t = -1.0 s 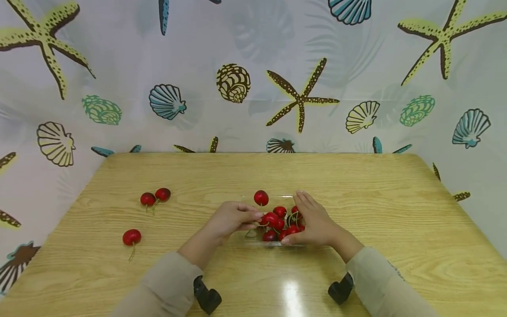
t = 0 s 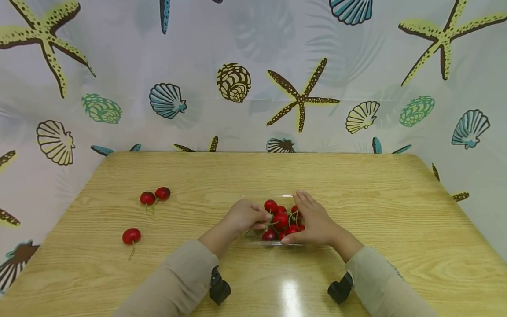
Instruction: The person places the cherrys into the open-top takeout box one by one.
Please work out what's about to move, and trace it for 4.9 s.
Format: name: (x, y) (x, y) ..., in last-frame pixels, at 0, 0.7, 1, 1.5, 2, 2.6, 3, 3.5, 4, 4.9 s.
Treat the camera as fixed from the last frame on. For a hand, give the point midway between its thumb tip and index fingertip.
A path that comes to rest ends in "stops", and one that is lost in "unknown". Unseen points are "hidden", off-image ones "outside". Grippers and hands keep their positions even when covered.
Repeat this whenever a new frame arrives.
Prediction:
left hand: (256, 212) (255, 210) (255, 209) (249, 209) (243, 210) (225, 208) (208, 210) (183, 218) (159, 227) (130, 238)

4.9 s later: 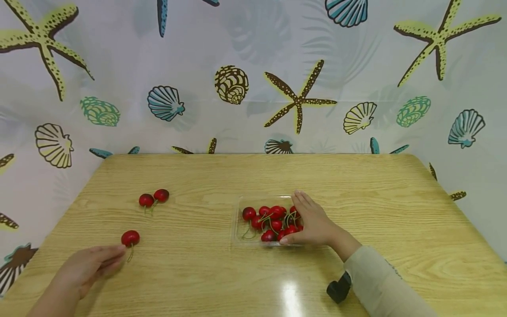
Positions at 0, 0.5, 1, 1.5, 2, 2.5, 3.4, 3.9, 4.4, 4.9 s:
single red cherry with stem: (130, 239) (130, 239) (131, 239) (132, 239) (127, 240) (150, 234) (191, 220) (215, 217) (238, 220) (247, 224)
left hand: (129, 240) (133, 245) (137, 246) (136, 246) (132, 245) (133, 234) (166, 214) (188, 208) (209, 209) (221, 209)

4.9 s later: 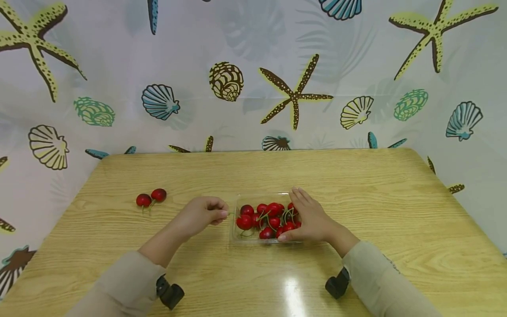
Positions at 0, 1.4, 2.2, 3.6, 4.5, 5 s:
left hand: (217, 207) (234, 207) (228, 199) (174, 208) (149, 210) (142, 210)

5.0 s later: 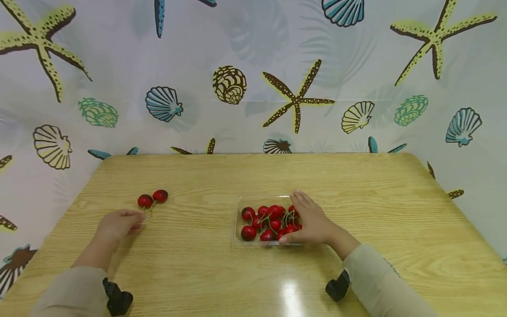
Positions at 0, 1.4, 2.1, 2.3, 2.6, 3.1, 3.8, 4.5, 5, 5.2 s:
pair of red cherries with joined stems: (153, 199) (158, 198) (162, 200) (167, 198) (175, 194) (195, 190) (219, 196) (242, 210) (250, 220) (251, 223)
left hand: (143, 211) (150, 202) (151, 199) (154, 198) (162, 194) (175, 190) (195, 192) (217, 199) (225, 205) (228, 207)

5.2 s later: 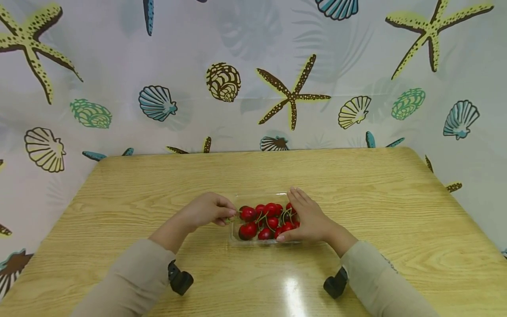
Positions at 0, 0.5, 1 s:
pair of red cherries with joined stems: (248, 222) (255, 226) (258, 226)
left hand: (225, 207) (232, 210) (239, 207)

